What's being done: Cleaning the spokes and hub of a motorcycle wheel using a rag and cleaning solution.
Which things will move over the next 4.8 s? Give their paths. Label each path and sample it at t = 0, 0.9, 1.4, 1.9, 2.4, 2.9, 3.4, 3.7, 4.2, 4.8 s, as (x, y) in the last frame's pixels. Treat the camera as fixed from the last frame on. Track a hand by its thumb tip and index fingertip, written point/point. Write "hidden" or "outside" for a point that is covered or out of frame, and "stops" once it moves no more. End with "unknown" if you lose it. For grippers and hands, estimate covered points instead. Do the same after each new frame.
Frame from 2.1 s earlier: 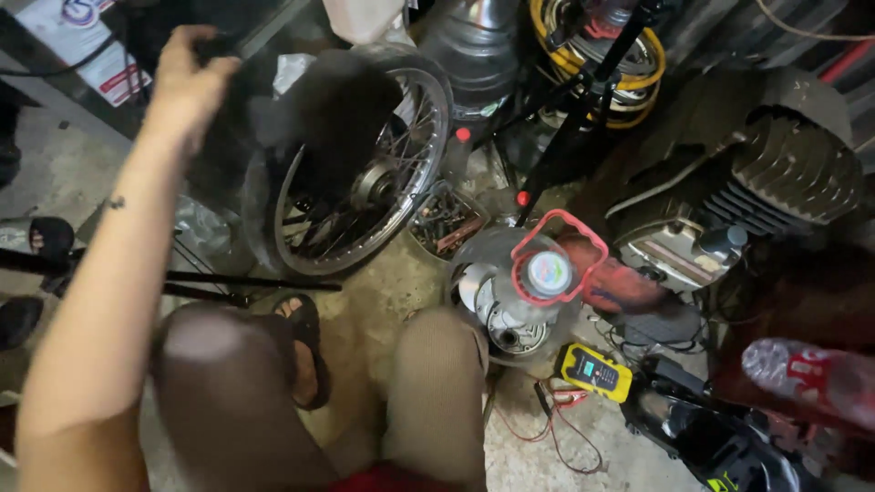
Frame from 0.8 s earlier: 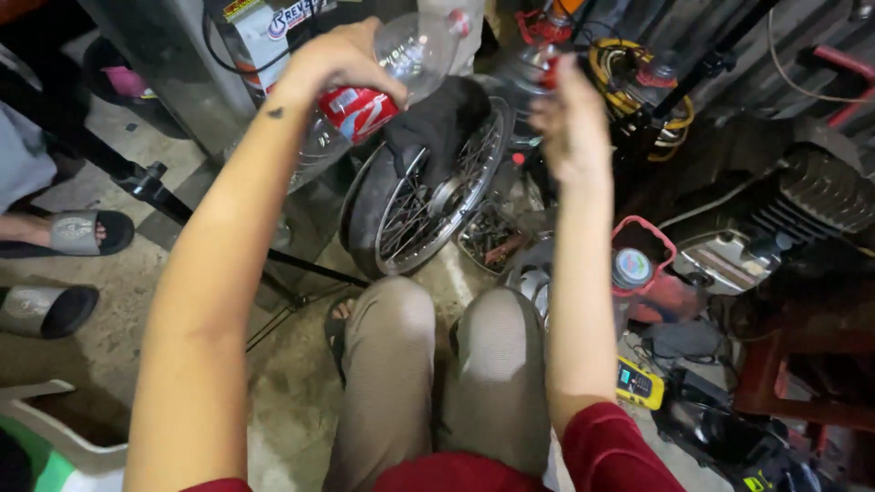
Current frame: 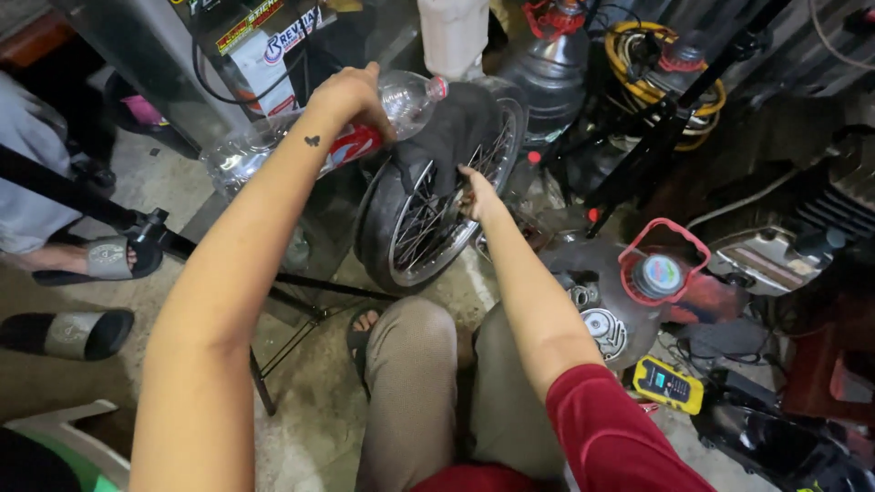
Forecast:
clear plastic bottle with red label: (331, 134) (307, 131) (298, 120) (297, 103) (305, 74) (312, 66) (345, 104) (383, 124) (521, 202) (687, 375)
red bottle cap: hidden (510, 138) (509, 142) (503, 147) (498, 147) (495, 146) (537, 135) (572, 126) (660, 103) outside
dark grey rag: (444, 137) (461, 142) (461, 146) (459, 152) (453, 152) (456, 152) (433, 133) (438, 146) stops
left hand: (384, 143)/(368, 89) (379, 151)/(372, 87) (368, 150)/(376, 86) (358, 146)/(382, 82) (392, 92)/(390, 64) (401, 84)/(406, 54) (409, 112)/(398, 42) (421, 119)/(385, 32) (534, 219)/(549, 135) (602, 378)/(691, 318)
right hand: (464, 166)/(462, 182) (510, 117)/(498, 115) (510, 120)/(496, 107) (501, 123)/(489, 114) (500, 122)/(495, 113) (495, 122)/(479, 123) (460, 72)/(449, 82) (470, 67)/(469, 77) (649, 113)/(627, 73) (862, 421)/(788, 326)

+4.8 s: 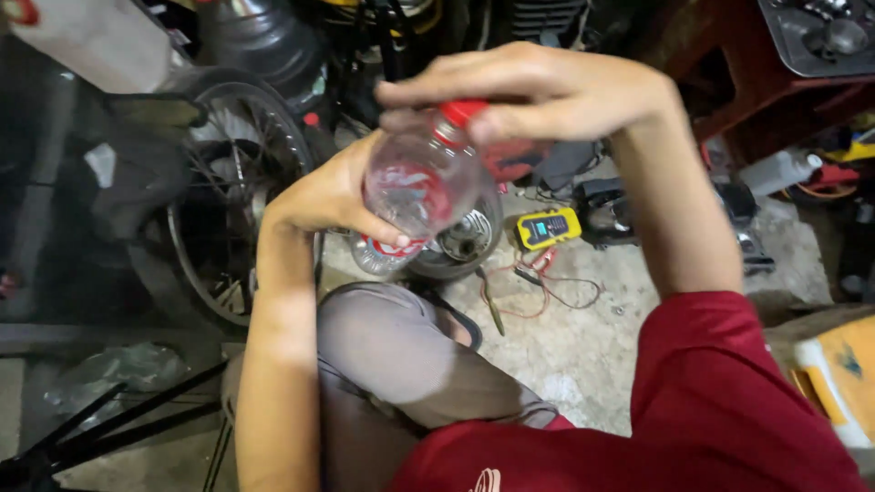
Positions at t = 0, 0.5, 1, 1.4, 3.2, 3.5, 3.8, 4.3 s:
clear plastic bottle with red label: (417, 191) (578, 292) (657, 229) (740, 164) (627, 134) stops
red bottle cap: (465, 112) (776, 281) (833, 171) outside (669, 83) (669, 83) hidden hidden
dark grey rag: (123, 157) (123, 157) (123, 157) (123, 157) (123, 157) (123, 157) (135, 152) (122, 128)
spoked motorcycle wheel: (232, 198) (232, 198) (232, 198) (232, 198) (232, 198) (232, 198) (232, 198) (210, 235)
left hand: (395, 242)/(421, 140) (536, 328)/(603, 260) (641, 273)/(698, 170) (637, 228)/(650, 82) (153, 382)/(98, 333) (142, 266)/(80, 245) (140, 221)/(97, 202) (105, 172)/(105, 187)
right hand: (469, 131)/(396, 98) (756, 289)/(656, 251) (794, 209)/(774, 148) (838, 121)/(841, 89) (627, 140)/(626, 141) (320, 198)/(310, 199) (143, 162)/(176, 138) (125, 46)/(117, 34)

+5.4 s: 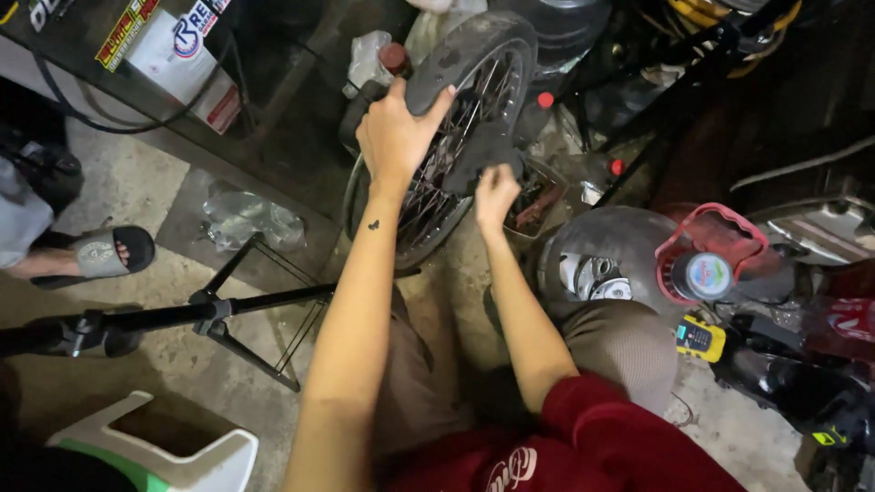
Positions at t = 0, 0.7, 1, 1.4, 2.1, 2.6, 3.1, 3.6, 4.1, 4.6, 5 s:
dark grey rag: (485, 153) (491, 160) (492, 157) (485, 167) (490, 191) (458, 221) (501, 155) (451, 239) (434, 211) (433, 220) (471, 174)
spoked motorcycle wheel: (444, 144) (443, 152) (442, 157) (442, 160) (441, 163) (439, 164) (432, 161) (437, 159) stops
right hand: (494, 171)/(495, 176) (492, 191)/(490, 181) (474, 179)/(478, 169) (470, 198)/(468, 184) (486, 201)/(485, 195) (477, 205)/(469, 203) (478, 174)/(482, 162) (471, 229)/(477, 221) (417, 234)/(415, 229) (414, 247)/(415, 251) (452, 190)/(453, 180)

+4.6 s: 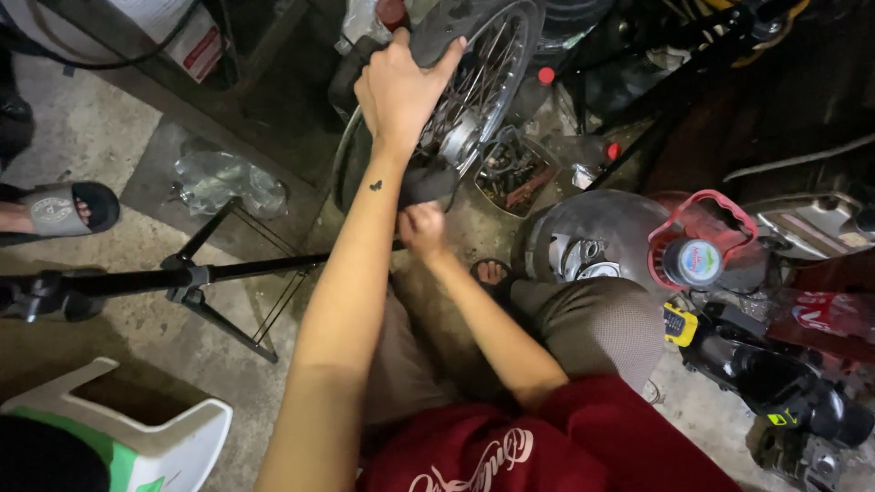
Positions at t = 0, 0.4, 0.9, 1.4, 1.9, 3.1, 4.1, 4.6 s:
dark grey rag: (429, 186) (471, 139) (473, 78) (493, 45) (486, 59) (518, 18) (531, 26) (523, 21)
left hand: (459, 44)/(410, 60) (461, 42)/(410, 61) (435, 30)/(417, 53) (432, 27)/(420, 50) (432, 26)/(422, 51) (433, 15)/(421, 41) (434, 16)/(424, 39) (434, 22)/(424, 41)
right hand: (408, 213)/(409, 217) (450, 155)/(451, 145) (497, 59)/(483, 49) (480, 53)/(475, 58) (475, 64)/(463, 69) (537, 5)/(526, 4) (538, 27)/(531, 25) (503, 25)/(508, 23)

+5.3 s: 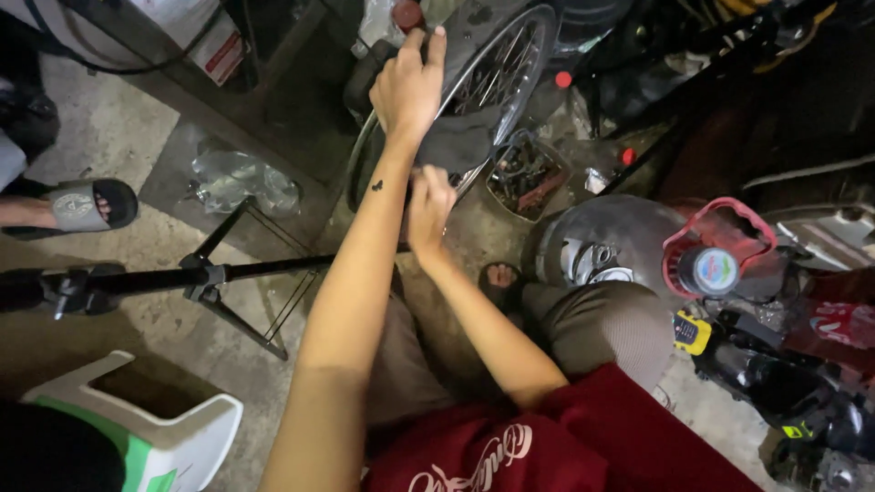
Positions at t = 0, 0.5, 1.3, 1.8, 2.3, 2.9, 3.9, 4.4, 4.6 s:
dark grey rag: (451, 146) (417, 219) (419, 225) (427, 235) (414, 241) (435, 235) (432, 241) (408, 216) (427, 171)
left hand: (439, 35)/(428, 42) (433, 38)/(424, 37) (428, 46)/(418, 60) (429, 46)/(417, 60) (426, 46)/(413, 64) (422, 42)/(411, 62) (432, 33)/(420, 46) (435, 25)/(426, 33) (434, 27)/(421, 34)
right hand: (419, 177)/(413, 174) (395, 244)/(390, 247) (396, 250)/(393, 252) (394, 245)/(393, 242) (397, 235)/(399, 236) (421, 217)/(424, 224) (408, 228)/(410, 235) (419, 188)/(410, 188) (461, 126)/(451, 128)

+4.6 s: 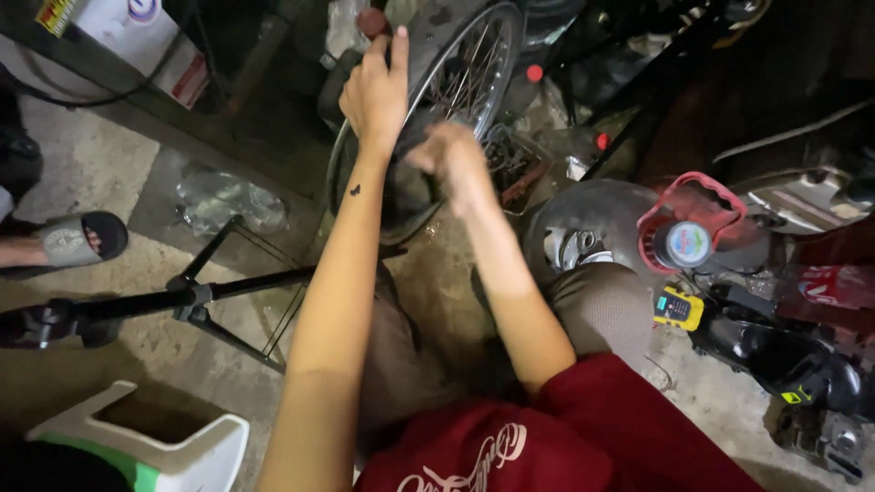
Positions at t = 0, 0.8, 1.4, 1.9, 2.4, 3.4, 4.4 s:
dark grey rag: (410, 178) (674, 211) (657, 225) stops
spoked motorcycle wheel: (429, 116) (432, 125) (436, 136) (440, 140) (434, 138) (420, 133) (408, 116)
small thin cleaning brush: hidden hidden hidden hidden (560, 332) (846, 313) (435, 150)
left hand: (401, 38)/(392, 46) (393, 42)/(384, 47) (389, 46)/(380, 59) (377, 50)/(369, 48) unknown
right hand: (437, 131)/(428, 134) (812, 175)/(792, 176) (758, 280)/(766, 271) (683, 353)/(679, 361) (565, 333)/(569, 346) (834, 336)/(850, 333) (453, 180)/(448, 160)

